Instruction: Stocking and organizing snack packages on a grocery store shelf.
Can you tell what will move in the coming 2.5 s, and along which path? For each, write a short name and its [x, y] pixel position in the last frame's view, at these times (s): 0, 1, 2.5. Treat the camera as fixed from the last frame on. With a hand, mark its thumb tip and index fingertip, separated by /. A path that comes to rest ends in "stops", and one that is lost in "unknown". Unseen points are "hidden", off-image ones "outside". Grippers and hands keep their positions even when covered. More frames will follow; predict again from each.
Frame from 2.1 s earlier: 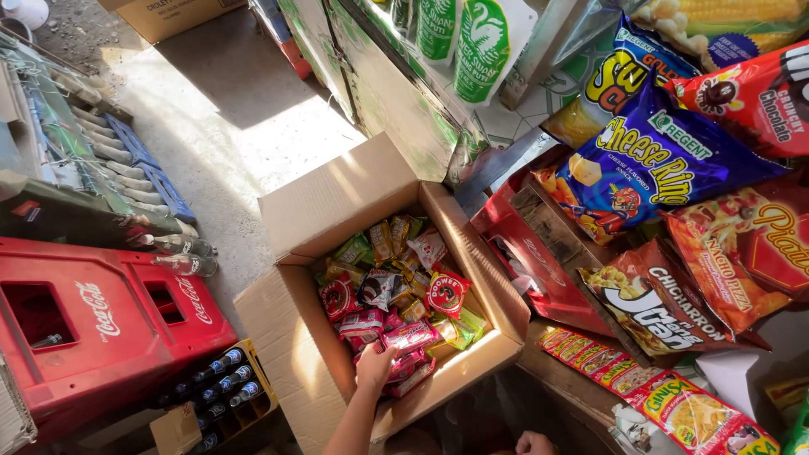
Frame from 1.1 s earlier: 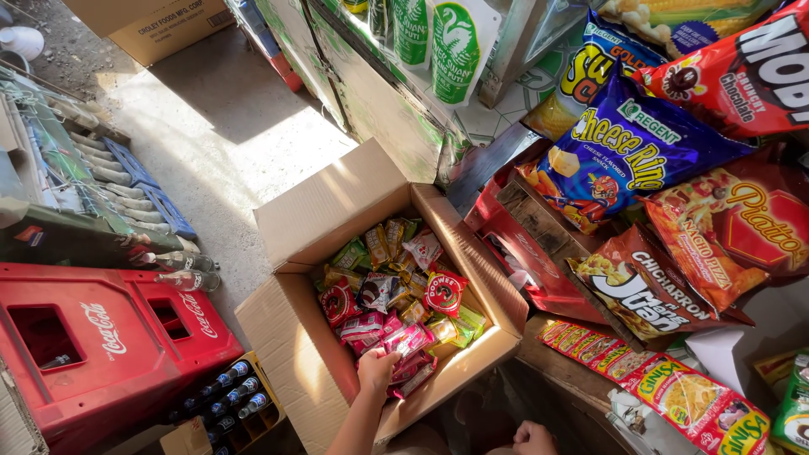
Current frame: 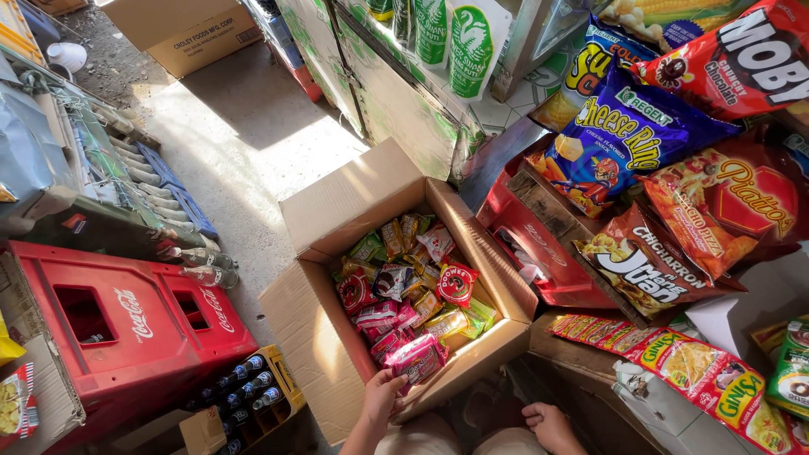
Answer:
pink Overload snack packet: [416, 359] [414, 358] [471, 385]
left hand: [403, 376]/[402, 377] [398, 371]/[401, 374] [416, 341]/[407, 335]
right hand: [540, 423]/[524, 410] [522, 420]/[524, 418] [487, 381]/[484, 378]

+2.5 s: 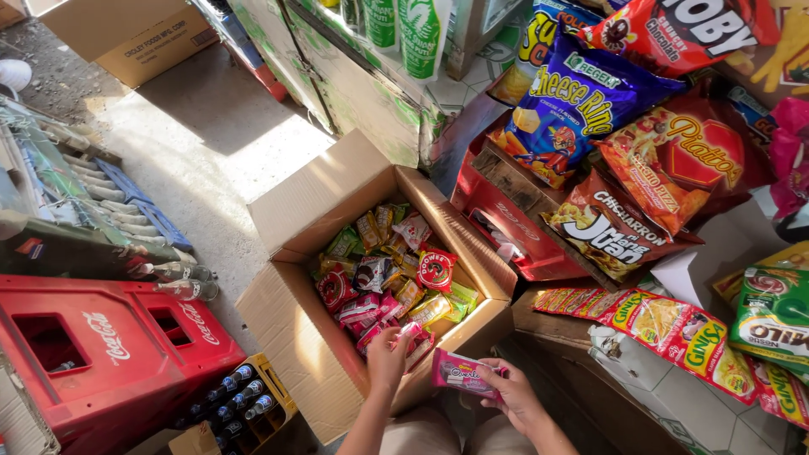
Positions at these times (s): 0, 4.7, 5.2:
pink Overload snack packet: [465, 374] outside outside
right hand: [481, 369]/[478, 365] outside outside

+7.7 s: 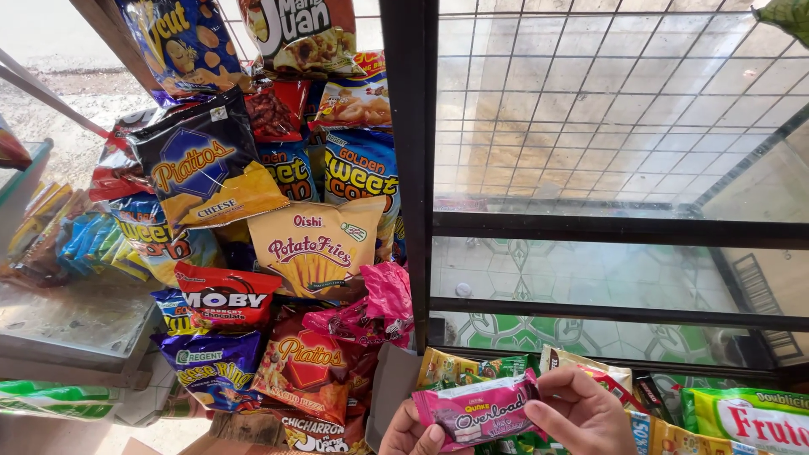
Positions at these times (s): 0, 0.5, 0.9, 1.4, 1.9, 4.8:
pink Overload snack packet: [478, 411] [486, 412] [498, 390] [483, 257] [466, 221] hidden
left hand: [434, 420]/[432, 408] [425, 413]/[416, 418] [433, 396]/[431, 388] [415, 406]/[419, 404] [415, 412]/[417, 411] outside
right hand: [544, 403]/[536, 383] [550, 394]/[547, 382] [535, 373]/[521, 359] [504, 251]/[501, 253] [481, 245]/[494, 224] unknown

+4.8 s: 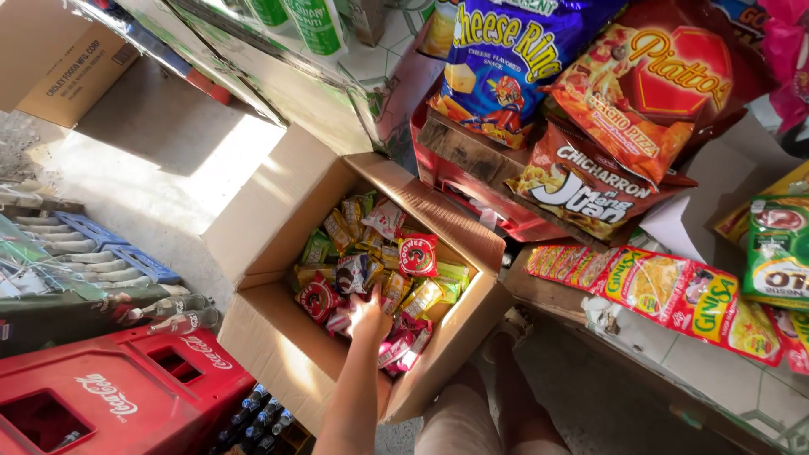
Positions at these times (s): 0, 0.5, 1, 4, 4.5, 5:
pink Overload snack packet: hidden hidden [405, 320] outside outside outside
left hand: [386, 316]/[379, 281] [374, 324]/[367, 312] [384, 328]/[376, 327] unknown

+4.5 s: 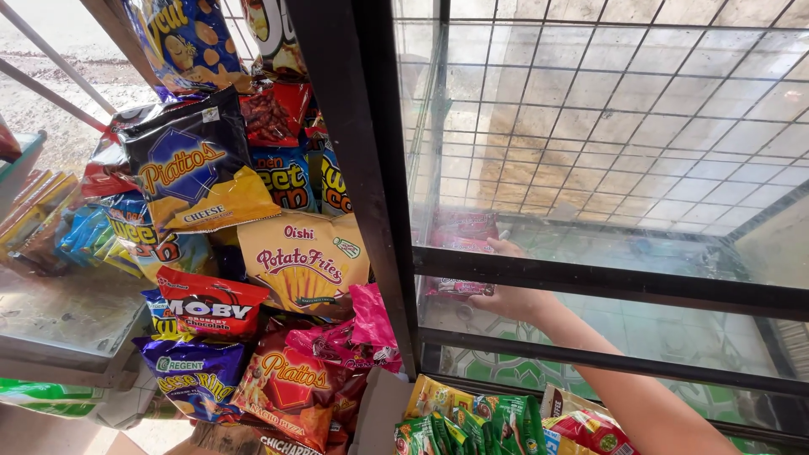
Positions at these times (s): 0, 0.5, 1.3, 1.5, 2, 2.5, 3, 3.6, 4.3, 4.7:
pink Overload snack packet: hidden outside outside outside outside [520, 333] [458, 315] [451, 317] [459, 319] [459, 319]
green Milo sachet strip: [474, 430] [474, 430] [474, 430] [474, 430] [474, 430] [474, 430] [474, 430] [474, 430] [474, 430] outside
right hand: [473, 302]/[474, 259] [518, 364]/[518, 344] outside outside outside/[524, 434] [548, 339]/[542, 331] [480, 325]/[483, 306] [479, 347]/[481, 310] [493, 386]/[497, 379] outside/[445, 410]

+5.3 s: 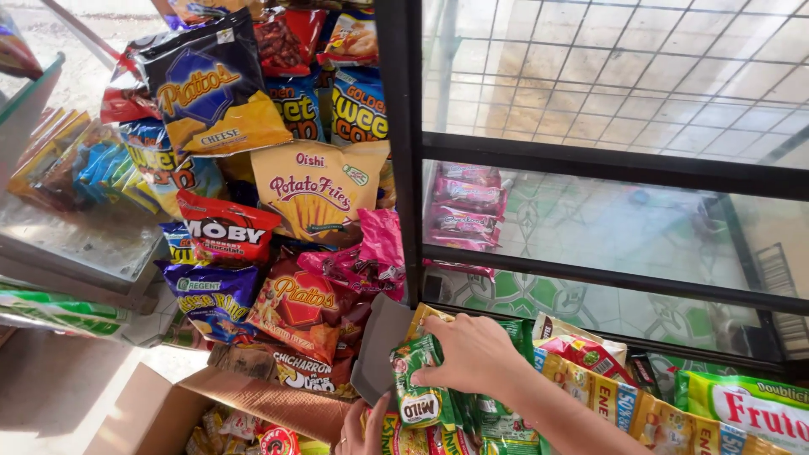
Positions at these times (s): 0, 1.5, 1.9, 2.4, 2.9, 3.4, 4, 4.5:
green Milo sachet strip: [465, 385] [720, 384] [752, 347] stops
yellow Energen sachet strip: [619, 407] [619, 407] [619, 407] [595, 418] [662, 403] [694, 400] [711, 398] [706, 390]
red and yellow Ginisa sachet strip: [417, 437] [464, 431] [482, 436] [462, 445] [499, 438] [625, 435] outside [592, 452]
left hand: [381, 426]/[380, 395] [388, 421]/[381, 402] [406, 429]/[406, 406] [415, 442]/[418, 415] outside outside outside outside/[528, 454]
right hand: [415, 382]/[434, 333] outside [669, 380]/[680, 364] [511, 370]/[514, 344] [776, 416]/[777, 406] outside [654, 407]/[665, 406] [649, 446]/[643, 408]

